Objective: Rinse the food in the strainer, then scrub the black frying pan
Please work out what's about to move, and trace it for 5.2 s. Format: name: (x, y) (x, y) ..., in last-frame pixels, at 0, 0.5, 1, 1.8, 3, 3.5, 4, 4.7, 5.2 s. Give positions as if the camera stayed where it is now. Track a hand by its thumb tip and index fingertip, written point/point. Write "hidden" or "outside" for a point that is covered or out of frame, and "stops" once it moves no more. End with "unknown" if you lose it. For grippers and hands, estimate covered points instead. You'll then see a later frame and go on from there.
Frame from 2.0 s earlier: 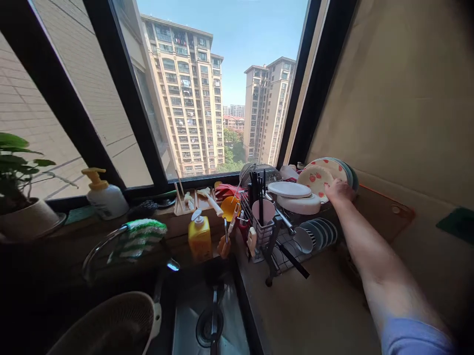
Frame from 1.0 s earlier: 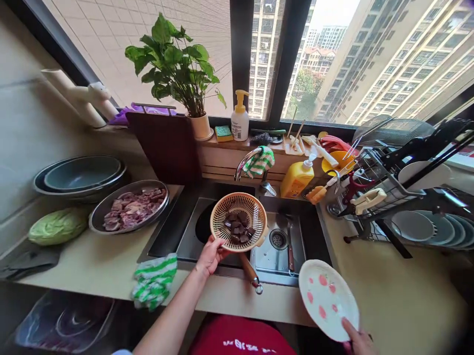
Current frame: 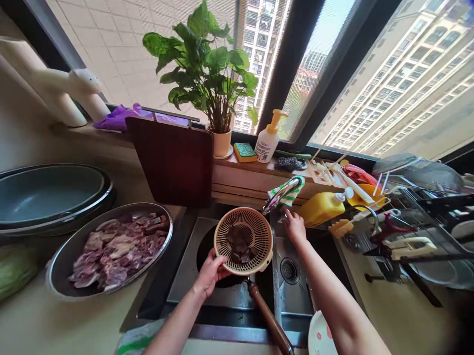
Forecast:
beige plastic strainer: (243, 241) (246, 234) (247, 234) (246, 235) (250, 235) (251, 234) (245, 231) (247, 229) (249, 230)
dark brown food chunks: (241, 243) (243, 236) (244, 236) (242, 236) (245, 236) (247, 235) (244, 234) (247, 236) (249, 235)
left hand: (226, 259)/(223, 250) (229, 249)/(227, 240) (232, 248)/(229, 240) (231, 249)/(228, 241) (234, 248)/(231, 239) (236, 247)/(233, 239) (233, 248)/(229, 242) (236, 250)/(235, 248) (237, 248)/(233, 244)

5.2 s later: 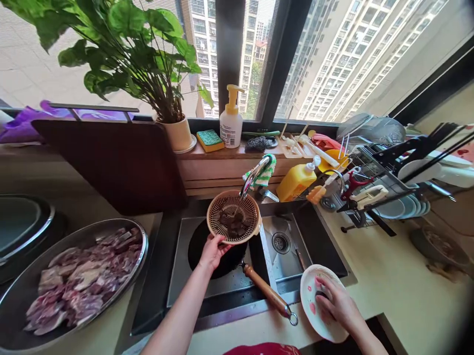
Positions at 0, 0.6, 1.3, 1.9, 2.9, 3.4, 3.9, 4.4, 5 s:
dark brown food chunks: (234, 222) (224, 217) (228, 220) (233, 221) (229, 225) (235, 224) (228, 220) (226, 216) (232, 218)
left hand: (224, 237)/(220, 234) (217, 231)/(212, 226) (220, 232)/(216, 225) (222, 232)/(218, 224) (221, 238)/(217, 233) (225, 238)/(220, 233) (218, 232)/(212, 225) (217, 228)/(212, 223) (224, 228)/(218, 222)
right hand: (318, 291)/(314, 278) (236, 216)/(228, 215) (227, 224)/(226, 214) (234, 205)/(234, 203) (283, 244)/(280, 233) (304, 264)/(300, 256) (239, 216)/(233, 213) (233, 221)/(228, 214) (237, 211)/(237, 212)

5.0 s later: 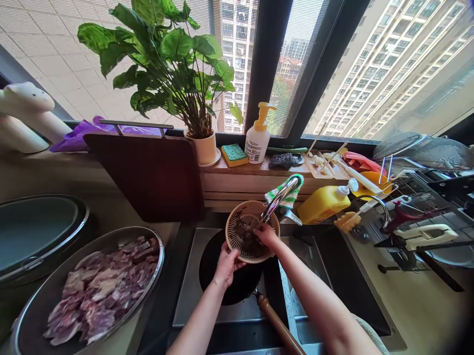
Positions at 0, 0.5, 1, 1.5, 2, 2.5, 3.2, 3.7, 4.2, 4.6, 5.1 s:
left hand: (239, 250)/(234, 241) (238, 252)/(234, 245) (237, 252)/(233, 245) (237, 253)/(233, 245) (236, 253)/(232, 245) (238, 251)/(234, 244) (238, 252)/(233, 244) (238, 260)/(237, 254) (242, 260)/(239, 255) (241, 256)/(236, 249) (237, 245)/(231, 234)
right hand: (254, 230)/(253, 231) (255, 232)/(253, 230) (251, 227)/(252, 231) (257, 223)/(252, 221) (251, 247)/(246, 240) (252, 219)/(251, 224) (256, 239)/(251, 232) (255, 254)/(252, 247) unknown

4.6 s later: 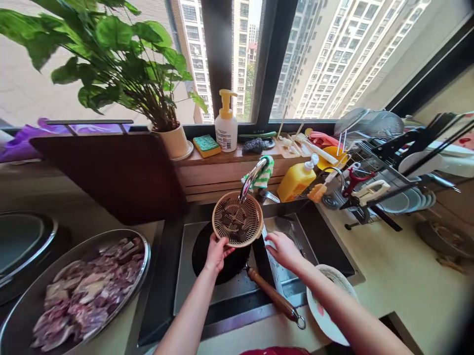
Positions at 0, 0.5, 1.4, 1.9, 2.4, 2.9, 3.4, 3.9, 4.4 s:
left hand: (227, 238)/(222, 233) (222, 229)/(216, 222) (229, 231)/(223, 221) (226, 229)/(220, 221) (226, 229)/(216, 217) (223, 230)/(217, 224) (225, 231)/(221, 226) (225, 234)/(221, 229) (227, 241)/(224, 237)
right hand: (268, 247)/(267, 244) (237, 216)/(234, 217) (226, 218)/(231, 212) (238, 202)/(233, 208) (234, 226)/(236, 215) (235, 204)/(231, 215) (232, 212)/(234, 211) (229, 212)/(235, 213) (238, 220)/(242, 217)

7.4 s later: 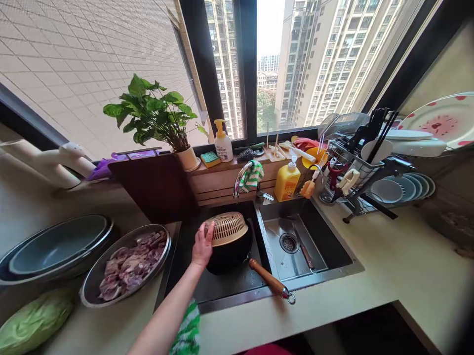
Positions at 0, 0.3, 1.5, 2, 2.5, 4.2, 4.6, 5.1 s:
beige plastic strainer: (225, 229) (240, 224) hidden hidden (240, 221) (226, 220) (244, 258) (119, 218)
left hand: (209, 240)/(213, 225) (232, 236)/(243, 228) (241, 272)/(240, 249) (238, 205)/(241, 205) (220, 215)/(224, 222) (233, 240)/(235, 243) (213, 263)/(223, 265) (102, 239)/(105, 239)

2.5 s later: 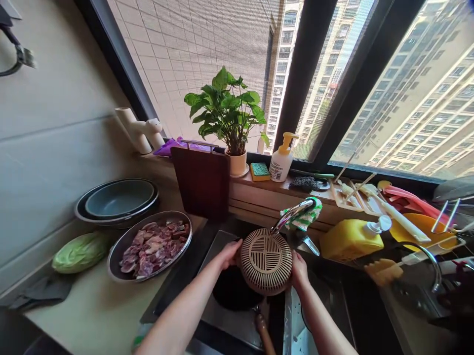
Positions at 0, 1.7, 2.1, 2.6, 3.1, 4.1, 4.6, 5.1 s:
beige plastic strainer: (266, 259) (252, 258) (257, 338) (154, 210) hidden (125, 201) stops
black frying pan with wooden handle: (238, 284) (238, 284) (238, 284) (238, 284) (236, 275) (238, 273) (234, 275) (231, 273)
steel wool scrubber: (305, 182) (305, 182) (305, 182) (305, 182) (305, 182) (305, 182) (302, 182) (321, 226)
left hand: (246, 238)/(247, 247) (250, 287)/(252, 292) (218, 314)/(229, 316) (127, 235)/(133, 230) unknown
right hand: (289, 247)/(286, 250) (318, 319)/(312, 313) unknown

